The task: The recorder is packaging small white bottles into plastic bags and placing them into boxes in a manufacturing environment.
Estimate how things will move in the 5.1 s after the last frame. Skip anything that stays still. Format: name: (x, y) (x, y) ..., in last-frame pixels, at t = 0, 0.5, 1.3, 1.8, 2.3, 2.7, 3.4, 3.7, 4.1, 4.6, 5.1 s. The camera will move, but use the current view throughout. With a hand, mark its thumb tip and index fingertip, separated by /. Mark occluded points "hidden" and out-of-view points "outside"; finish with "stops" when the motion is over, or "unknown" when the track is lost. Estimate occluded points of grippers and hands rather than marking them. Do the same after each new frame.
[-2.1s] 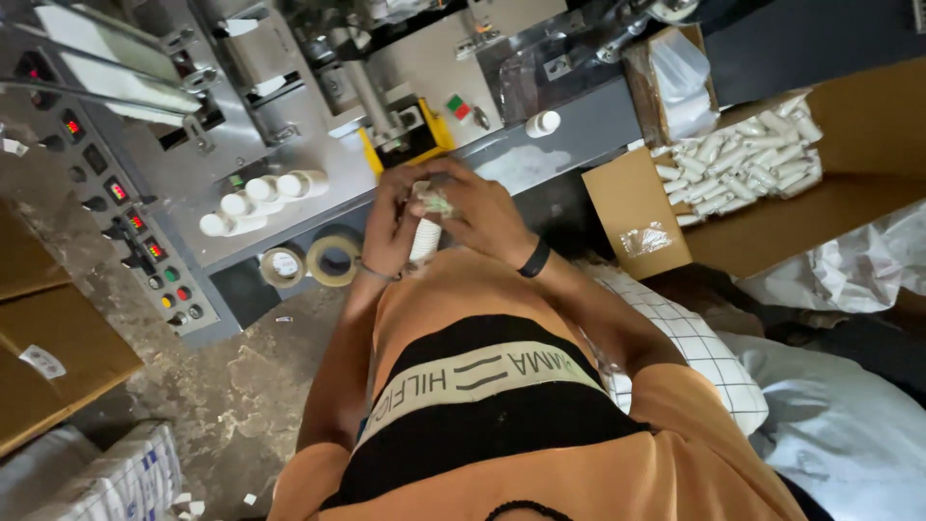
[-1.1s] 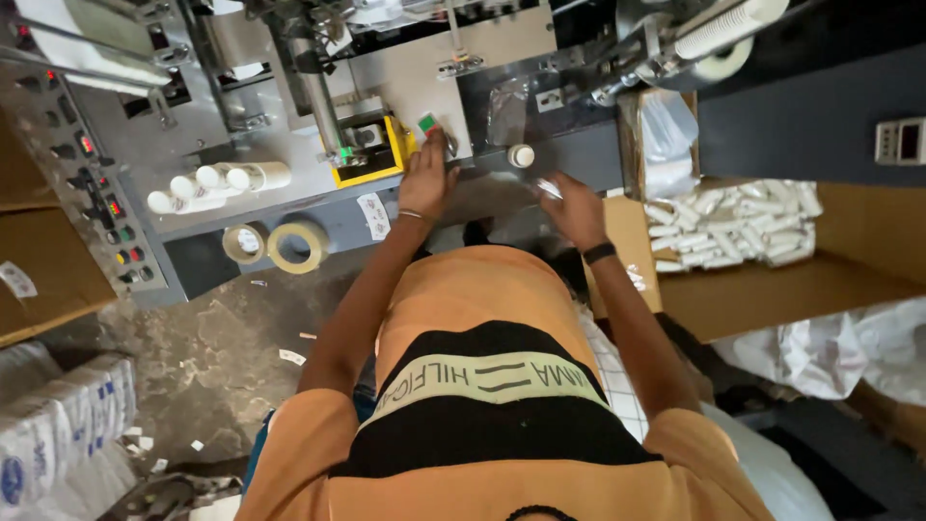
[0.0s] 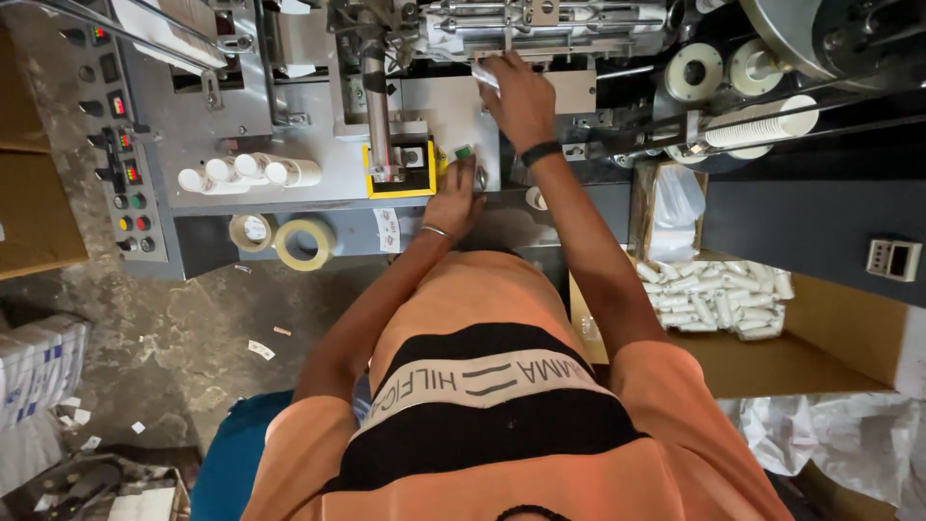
left hand: (484, 201)/(470, 156) (489, 204)/(476, 159) (494, 208)/(493, 168) (502, 191)/(497, 146) (498, 173)/(494, 123) (499, 167)/(493, 117) (500, 165)/(496, 118) (500, 169)/(497, 121) (521, 130)/(514, 91) (497, 22)/outside (487, 30)/(476, 7)
right hand: (481, 85)/(486, 66) (465, 61)/(460, 32) (480, 46)/(494, 44) (486, 32)/(501, 25) outside outside outside (486, 1)/outside (485, 2)/outside outside outside

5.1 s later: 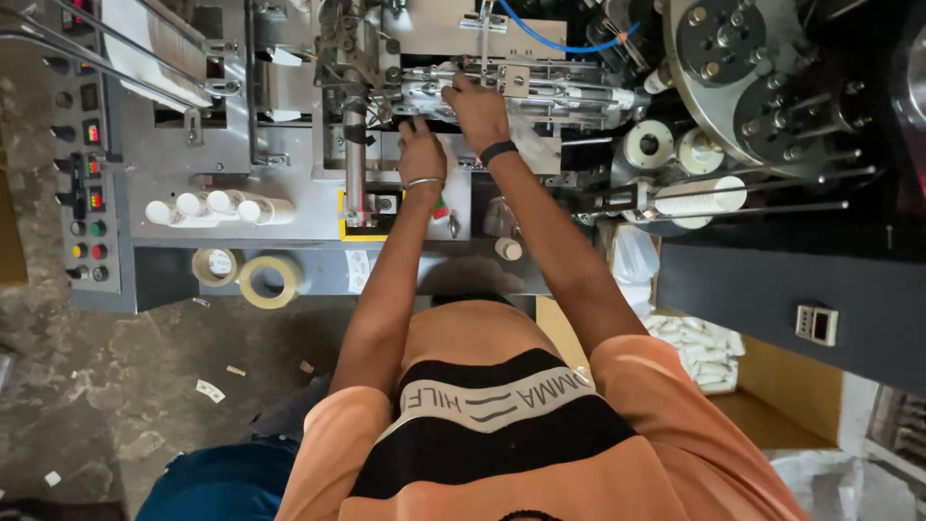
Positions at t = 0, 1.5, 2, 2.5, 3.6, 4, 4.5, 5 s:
stack of white paper cups: (265, 210) (265, 210) (265, 210) (265, 210) (265, 210) (265, 210) (265, 210) (275, 323)
curved printed paper cup blank: hidden (406, 294) (332, 281) (339, 272) (317, 291) stops
clear plastic bag: hidden hidden hidden hidden (140, 272) (248, 309) (285, 243) (306, 303)
left hand: (430, 142)/(421, 122) (388, 295)/(396, 294) (345, 278)/(333, 271) (349, 279)/(344, 280) (165, 273)/(176, 284) (240, 319)/(235, 318) (293, 281)/(292, 269) (304, 290)/(304, 270)
right hand: (457, 106)/(450, 101) (443, 323)/(448, 307) (460, 248)/(470, 235) (470, 232)/(473, 205) (340, 329)/(341, 309) (257, 350)/(258, 334) (318, 267)/(306, 253) (309, 308)/(299, 297)

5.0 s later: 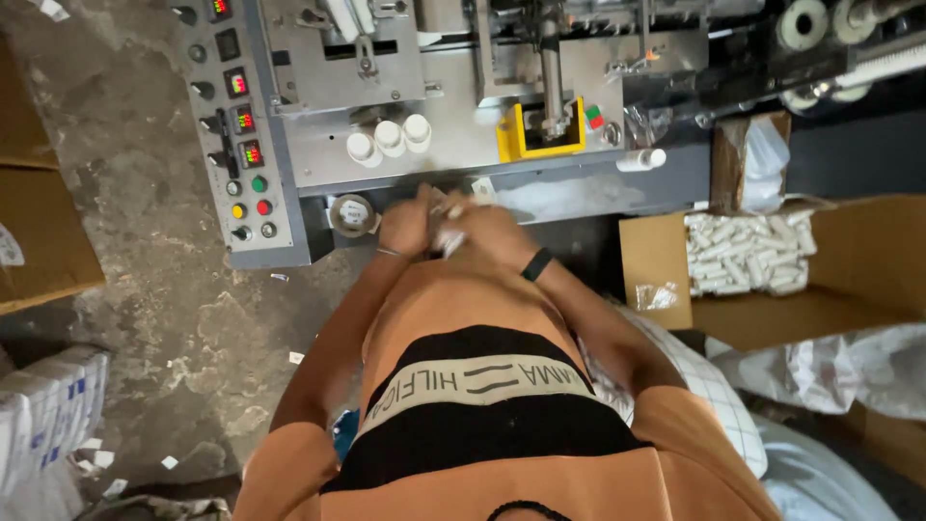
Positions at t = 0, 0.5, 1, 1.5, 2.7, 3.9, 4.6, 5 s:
stack of white paper cups: (449, 236) (500, 246) (772, 271) hidden hidden hidden hidden hidden
stack of white paper cups: (417, 133) (417, 133) (417, 133) (417, 133) (417, 133) (415, 132) (420, 190) (454, 208)
clear plastic bag: (446, 229) (485, 233) (750, 270) hidden hidden hidden hidden hidden
clear plastic bag: hidden hidden hidden (554, 225) (429, 203) (418, 145) (424, 202) (444, 205)
left hand: (436, 218)/(432, 198) (483, 198)/(485, 181) (567, 264)/(567, 243) (546, 223)/(537, 225) (415, 217)/(403, 218) (409, 193)/(399, 171) (417, 205)/(388, 178) (440, 224)/(450, 216)
right hand: (457, 229)/(444, 219) (508, 193)/(512, 180) (635, 250)/(641, 225) (542, 267)/(564, 197) (452, 239)/(441, 218) (430, 166)/(437, 146) (428, 215)/(424, 194) (462, 210)/(458, 183)

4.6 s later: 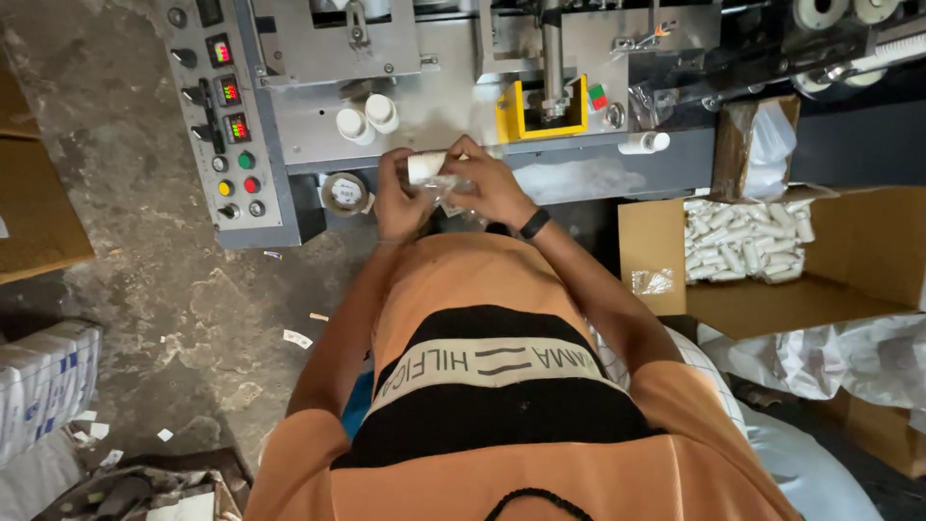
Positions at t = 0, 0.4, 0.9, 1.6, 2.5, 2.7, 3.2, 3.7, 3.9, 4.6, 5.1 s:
stack of white paper cups: (441, 166) (459, 187) (611, 249) (615, 264) hidden hidden hidden hidden hidden hidden hidden
clear plastic bag: (441, 179) (463, 183) (636, 218) (633, 241) hidden hidden hidden hidden hidden hidden hidden
clear plastic bag: hidden hidden hidden hidden (658, 239) (632, 243) (558, 234) (410, 218) (441, 225) (381, 228) (363, 223)
left hand: (433, 182)/(404, 153) (456, 203)/(466, 195) (648, 220)/(610, 167) (620, 211)/(628, 196) (634, 243)/(623, 226) (620, 243)/(601, 247) (541, 229)/(536, 231) (393, 214)/(375, 207) (436, 236)/(409, 223) (374, 225)/(342, 198) (383, 230)/(397, 229)
right hand: (447, 194)/(442, 170) (486, 189)/(482, 161) (632, 211)/(664, 187) (640, 247)/(631, 218) (654, 267)/(680, 219) (624, 273)/(648, 224) (549, 254)/(574, 216) (516, 204)/(514, 196) (466, 243)/(461, 226) (407, 235)/(401, 211) (404, 237)/(401, 229)

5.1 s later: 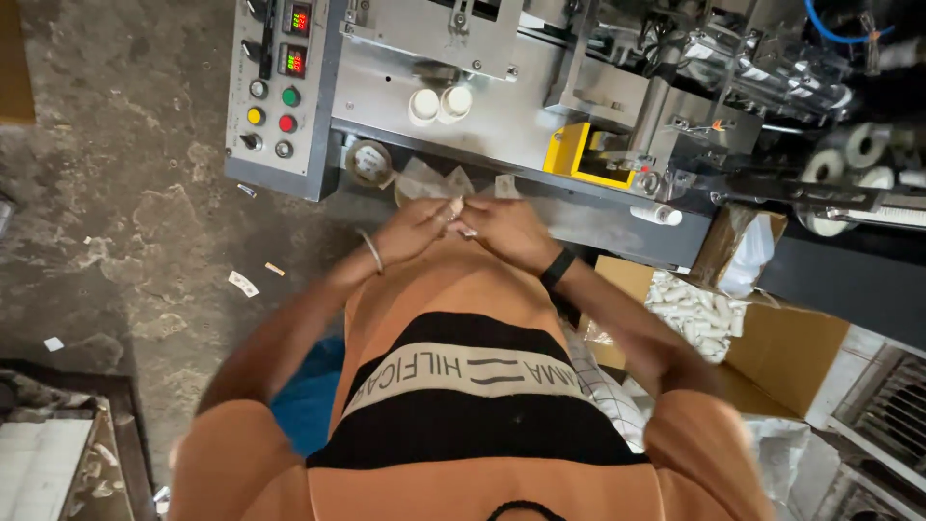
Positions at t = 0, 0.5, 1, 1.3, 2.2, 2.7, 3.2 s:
stack of white paper cups: (454, 104) (457, 110) (514, 222) (527, 216) hidden hidden hidden
clear plastic bag: (434, 185) (456, 117) (515, 221) (536, 201) hidden hidden hidden
left hand: (451, 199)/(462, 202) (460, 150)/(464, 124) (454, 195)/(456, 182) (524, 184)/(537, 179) (709, 335)/(731, 294) (729, 348)/(758, 299) (731, 330)/(713, 316)
right hand: (471, 212)/(469, 204) (474, 120)/(461, 89) (455, 230)/(452, 220) (573, 192)/(567, 179) (734, 327)/(740, 321) (792, 317)/(765, 299) (879, 233)/(923, 223)

